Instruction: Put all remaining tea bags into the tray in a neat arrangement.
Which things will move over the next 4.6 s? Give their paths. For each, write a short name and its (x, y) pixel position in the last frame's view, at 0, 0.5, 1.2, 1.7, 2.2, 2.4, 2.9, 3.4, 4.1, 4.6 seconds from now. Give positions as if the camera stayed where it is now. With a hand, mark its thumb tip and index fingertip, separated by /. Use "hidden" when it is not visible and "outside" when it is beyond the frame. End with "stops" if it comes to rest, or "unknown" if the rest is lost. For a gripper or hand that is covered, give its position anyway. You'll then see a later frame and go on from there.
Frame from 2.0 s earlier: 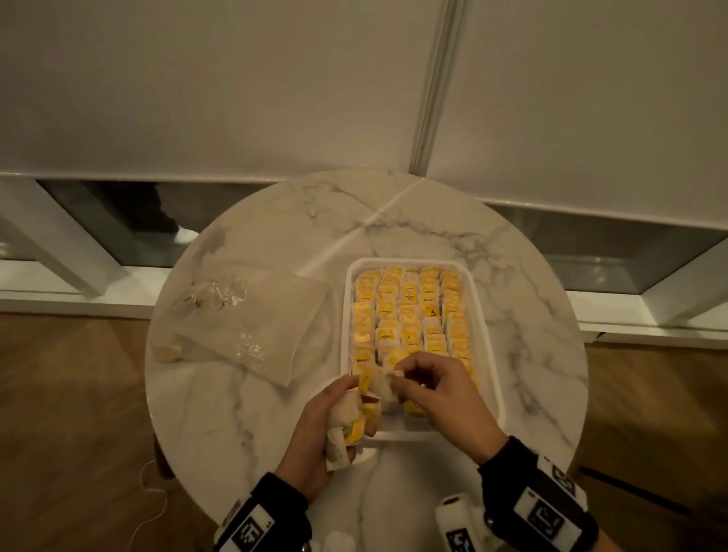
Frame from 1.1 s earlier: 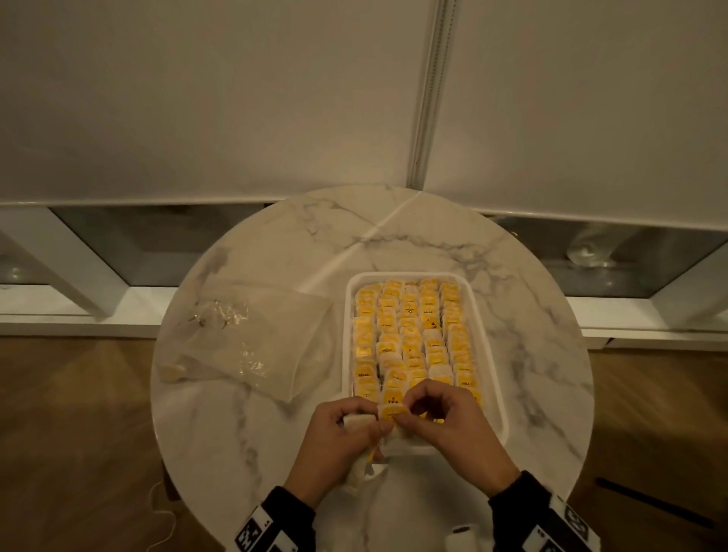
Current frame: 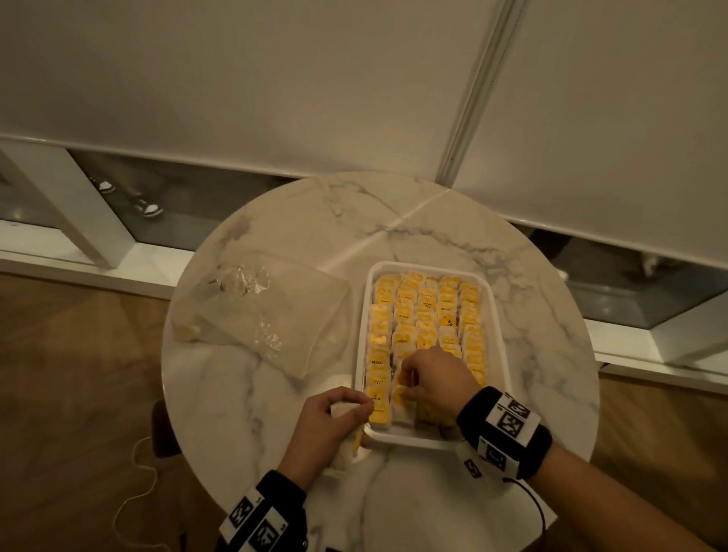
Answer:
bunch of tea bags: (346, 442) (345, 431) (366, 424) (368, 396) hidden hidden hidden hidden (355, 402) (393, 429)
yellow-tagged tea bag: (403, 398) (404, 408) (410, 411) (417, 414) (417, 414) (417, 414) hidden hidden hidden hidden
yellow-tagged tea bag: hidden hidden hidden (414, 385) (429, 388) (425, 399) (405, 410) (405, 405) (404, 413) hidden
left hand: (368, 409)/(369, 411) (343, 373)/(375, 393) (384, 384)/(398, 398) (398, 376)/(397, 381) (428, 384)/(422, 385) (400, 383)/(402, 384) (382, 404)/(383, 408) (381, 404)/(379, 407) (354, 367)/(372, 387) (396, 366)/(427, 396)
right hand: (399, 389)/(404, 385) (391, 382)/(403, 382) (369, 438)/(363, 430) (424, 381)/(425, 380) (417, 395)/(417, 392) (422, 400)/(426, 407) (409, 407)/(407, 408) (412, 400)/(419, 389) (402, 405)/(401, 416) (412, 398)/(406, 396)

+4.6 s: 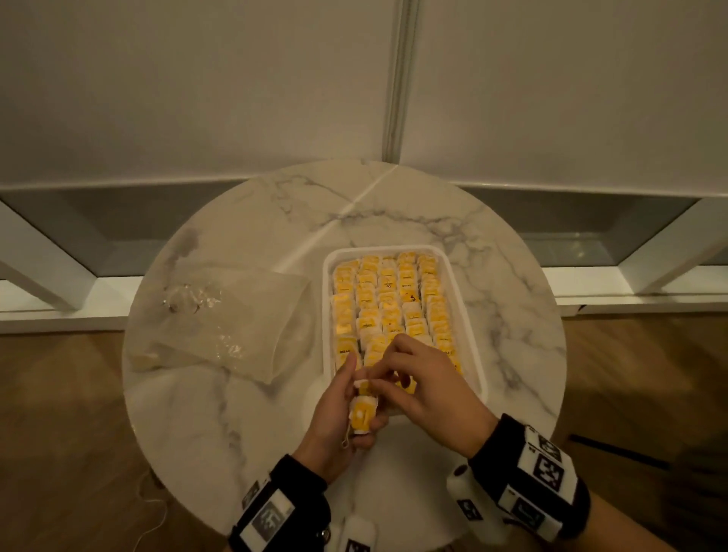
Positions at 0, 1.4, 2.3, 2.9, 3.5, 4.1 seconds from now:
bunch of tea bags: (362, 414) (378, 439) (365, 435) (365, 433) (356, 425) (347, 418)
yellow-tagged tea bag: (363, 387) (449, 366) (439, 372) hidden hidden hidden
left hand: (355, 353)/(391, 375) (403, 404)/(410, 415) (379, 394)/(395, 410) (378, 395)/(391, 409) (384, 399)/(388, 433) (346, 350)/(378, 373)
right hand: (371, 381)/(366, 380) (466, 380)/(472, 376) (446, 373)/(451, 378) (396, 400)/(396, 400) (397, 372)/(395, 379) (353, 406)/(343, 380)

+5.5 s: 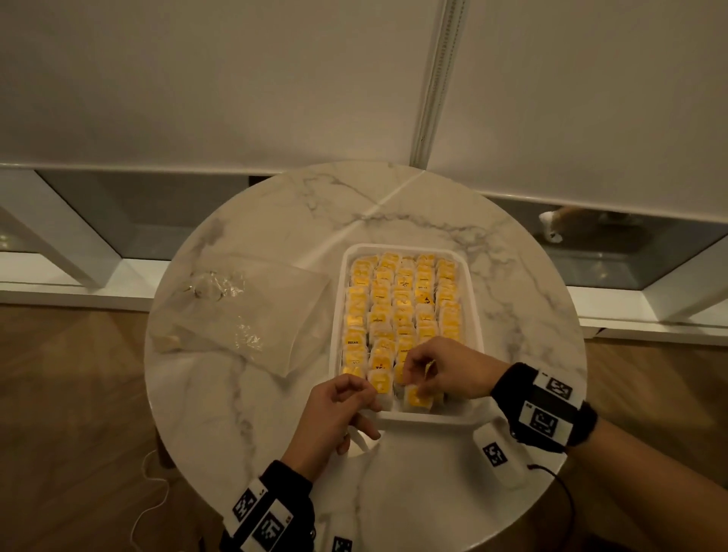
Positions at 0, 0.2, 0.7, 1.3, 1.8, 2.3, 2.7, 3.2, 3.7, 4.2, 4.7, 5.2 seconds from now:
yellow-tagged tea bag: (419, 397) (410, 395) (407, 393) (406, 388) (403, 388) hidden hidden hidden (430, 392) stops
yellow-tagged tea bag: hidden hidden hidden hidden hidden hidden hidden (341, 401) (404, 360) (407, 395) (404, 394) (400, 390)
left hand: (371, 391)/(374, 398) (370, 397)/(376, 400) (375, 402)/(382, 408) (384, 413)/(387, 412) (386, 412)/(388, 409) (385, 412)/(387, 409) (383, 414)/(386, 409) (326, 346)/(365, 352) (381, 377)/(385, 363) (377, 400)/(386, 399) (374, 411)/(384, 410) (378, 411)/(384, 400)
right hand: (418, 388)/(408, 387) (412, 382)/(403, 383) (409, 380)/(407, 381) (416, 402)/(415, 412) (408, 391)/(410, 402) (404, 395)/(401, 405) (400, 384)/(400, 392) (351, 405)/(361, 408) (417, 356)/(421, 362) (409, 384)/(406, 381) (415, 394)/(414, 401) (404, 388)/(403, 393)

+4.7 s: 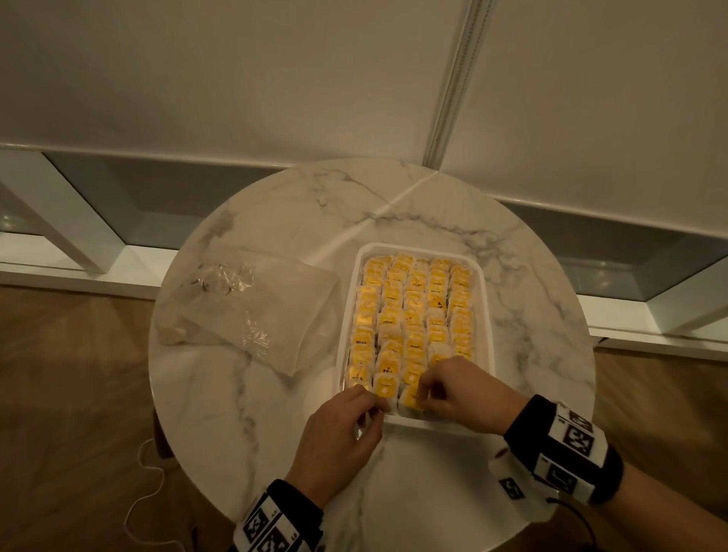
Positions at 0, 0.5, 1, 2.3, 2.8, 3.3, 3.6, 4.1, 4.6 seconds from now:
clear plastic bag: (255, 307) (255, 307) (255, 307) hidden (242, 336) (239, 342) (247, 345) (235, 332) (233, 326)
yellow-tagged tea bag: (172, 335) (172, 335) (172, 335) hidden hidden hidden hidden (262, 344) (421, 389)
left hand: (382, 416)/(391, 415) (385, 415)/(391, 404) (309, 342)/(298, 322) unknown
right hand: (423, 400)/(421, 406) (410, 392)/(408, 397) (365, 387)/(354, 392) unknown

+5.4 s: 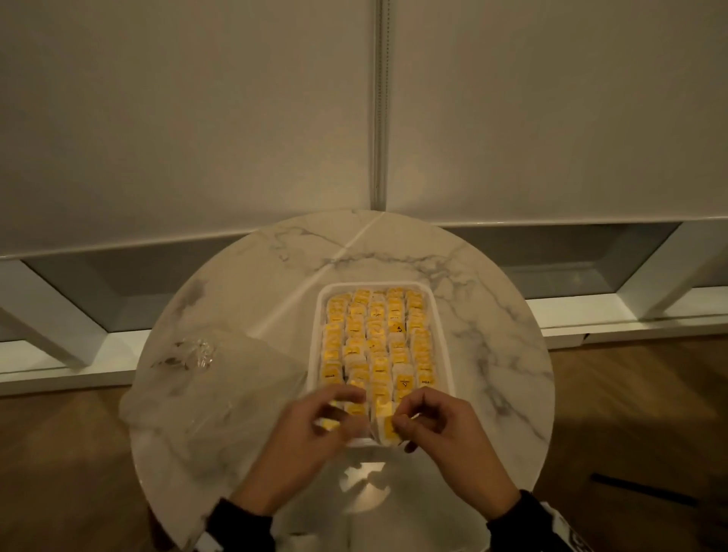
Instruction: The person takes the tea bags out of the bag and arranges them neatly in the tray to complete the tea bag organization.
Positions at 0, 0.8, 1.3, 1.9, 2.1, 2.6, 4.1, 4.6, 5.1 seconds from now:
clear plastic bag: (213, 393) (213, 393) (213, 393) (213, 393) (213, 393) (213, 393) (172, 386) (124, 411) (85, 432)
yellow-tagged tea bag: (388, 427) (425, 446) (423, 462) (427, 471) (425, 480) (433, 422) hidden (431, 419) (431, 419)
left hand: (366, 425)/(368, 403) (421, 450)/(419, 456) (420, 453)/(428, 458) (436, 484)/(445, 468) (434, 486)/(445, 472) (385, 475)/(397, 455) (84, 422)/(68, 415) unknown
right hand: (397, 422)/(399, 424) (435, 412)/(438, 412) (428, 448)/(423, 447) (439, 466)/(431, 459) (432, 476)/(436, 475) (429, 415)/(431, 413) (289, 425)/(310, 357) (242, 418)/(242, 416) (206, 417)/(199, 409)

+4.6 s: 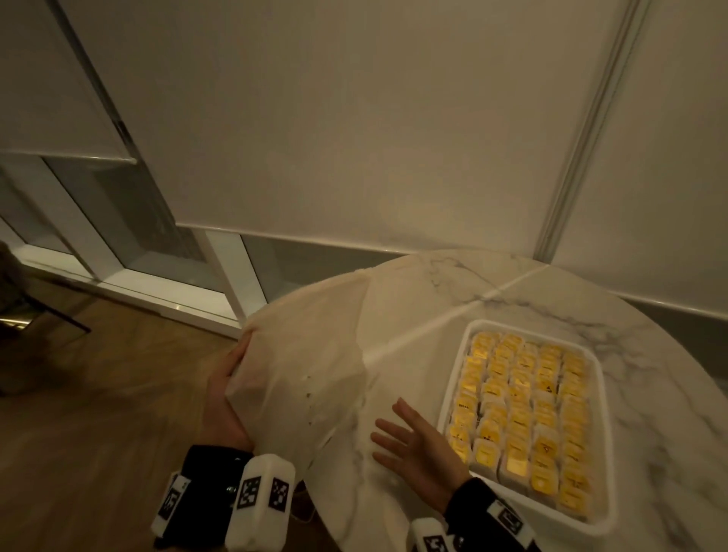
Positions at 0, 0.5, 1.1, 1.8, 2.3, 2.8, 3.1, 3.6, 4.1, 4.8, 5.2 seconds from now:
clear plastic bag: (326, 361) (291, 366) (382, 397) (334, 461) (326, 468) (329, 459) (329, 454) (342, 458) (342, 451) (351, 454) (335, 475)
right hand: (394, 406)/(385, 406) (364, 393)/(356, 385) (399, 436)/(397, 421) (406, 484)/(405, 484) (309, 414)/(317, 393) (311, 429)/(319, 388) (336, 492)/(351, 434) outside/(365, 527) outside (400, 524)/(393, 498) (395, 482)/(405, 462)

